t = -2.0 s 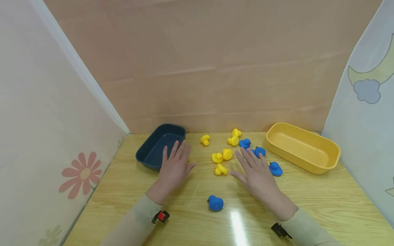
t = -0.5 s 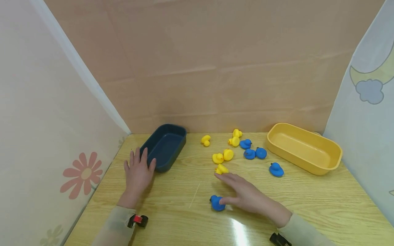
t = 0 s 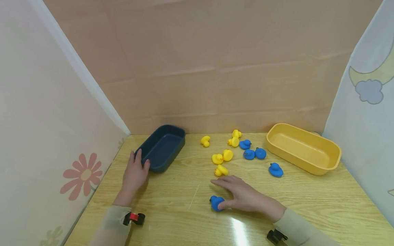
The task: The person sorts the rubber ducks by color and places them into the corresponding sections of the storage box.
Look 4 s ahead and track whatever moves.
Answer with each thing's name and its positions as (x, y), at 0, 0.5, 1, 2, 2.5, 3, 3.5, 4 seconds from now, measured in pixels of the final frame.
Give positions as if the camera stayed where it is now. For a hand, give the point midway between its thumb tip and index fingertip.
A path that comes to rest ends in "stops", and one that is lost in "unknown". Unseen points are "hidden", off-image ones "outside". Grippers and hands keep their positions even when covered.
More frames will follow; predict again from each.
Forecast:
dark blue plastic bin: (161, 148) (160, 148) (164, 149) (170, 151) (173, 150) stops
blue rubber duck: (217, 203) (217, 198) (217, 194) (220, 169) (216, 157) (206, 147) (194, 145) (193, 147)
left hand: (144, 157) (139, 155) (137, 152) (145, 147) (147, 147) stops
right hand: (217, 196) (217, 199) (218, 195) (224, 169) (219, 157) (210, 147) (200, 147) (198, 148)

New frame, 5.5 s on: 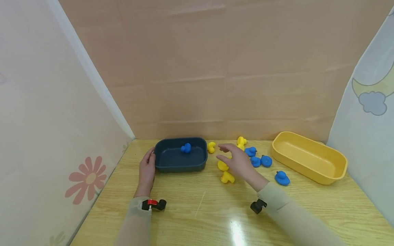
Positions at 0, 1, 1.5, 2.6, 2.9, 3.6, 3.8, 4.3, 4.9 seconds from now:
blue rubber duck: (282, 178) (282, 178) (282, 178) (282, 178) (282, 178) (276, 173) (270, 170) (248, 161) (225, 158)
right hand: (221, 152) (271, 162) (280, 169) (284, 178) (285, 179) (281, 176) (275, 173) (252, 163) (228, 160)

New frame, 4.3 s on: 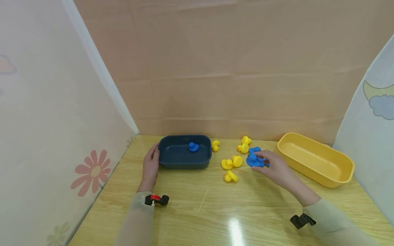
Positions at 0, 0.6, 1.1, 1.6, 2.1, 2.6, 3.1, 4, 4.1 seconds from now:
blue rubber duck: (253, 161) (229, 157) (216, 153) (209, 150) (204, 150) (202, 150) (201, 151) (195, 160) (195, 160)
right hand: (256, 163) (232, 159) (219, 155) (210, 153) (206, 152) (204, 152) (204, 153) (218, 153) (226, 153)

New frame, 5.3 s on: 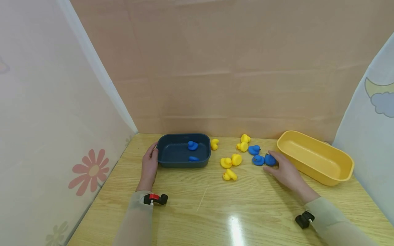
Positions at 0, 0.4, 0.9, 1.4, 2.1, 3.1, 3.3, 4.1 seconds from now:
blue rubber duck: (270, 160) (270, 160) (269, 161) (262, 157) (238, 151) (211, 149) (207, 149) (203, 151)
right hand: (271, 161) (272, 161) (272, 163) (264, 157) (240, 153) (211, 149) (208, 149) (203, 151)

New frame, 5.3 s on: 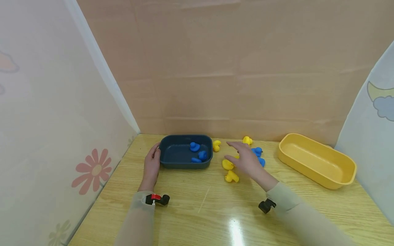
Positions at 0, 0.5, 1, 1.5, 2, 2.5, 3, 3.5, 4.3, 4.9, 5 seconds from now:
blue rubber duck: (262, 162) (262, 162) (262, 162) (262, 162) (259, 162) (259, 161) (259, 161) (252, 156) (235, 154) (222, 154) (220, 154)
right hand: (230, 150) (253, 154) (260, 158) (260, 160) (261, 162) (261, 162) (261, 161) (253, 156) (237, 155) (224, 155) (222, 156)

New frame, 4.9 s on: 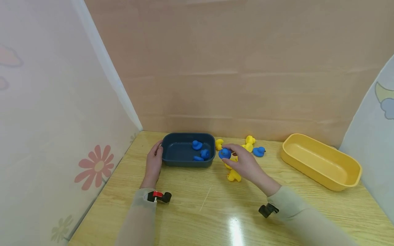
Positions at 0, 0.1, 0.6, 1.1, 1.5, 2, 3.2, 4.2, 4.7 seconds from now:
blue rubber duck: (225, 154) (223, 154) (213, 154) (203, 152) (195, 151) stops
right hand: (227, 155) (225, 155) (214, 155) (203, 153) (195, 151) (193, 152) (194, 151) (198, 150) (220, 147)

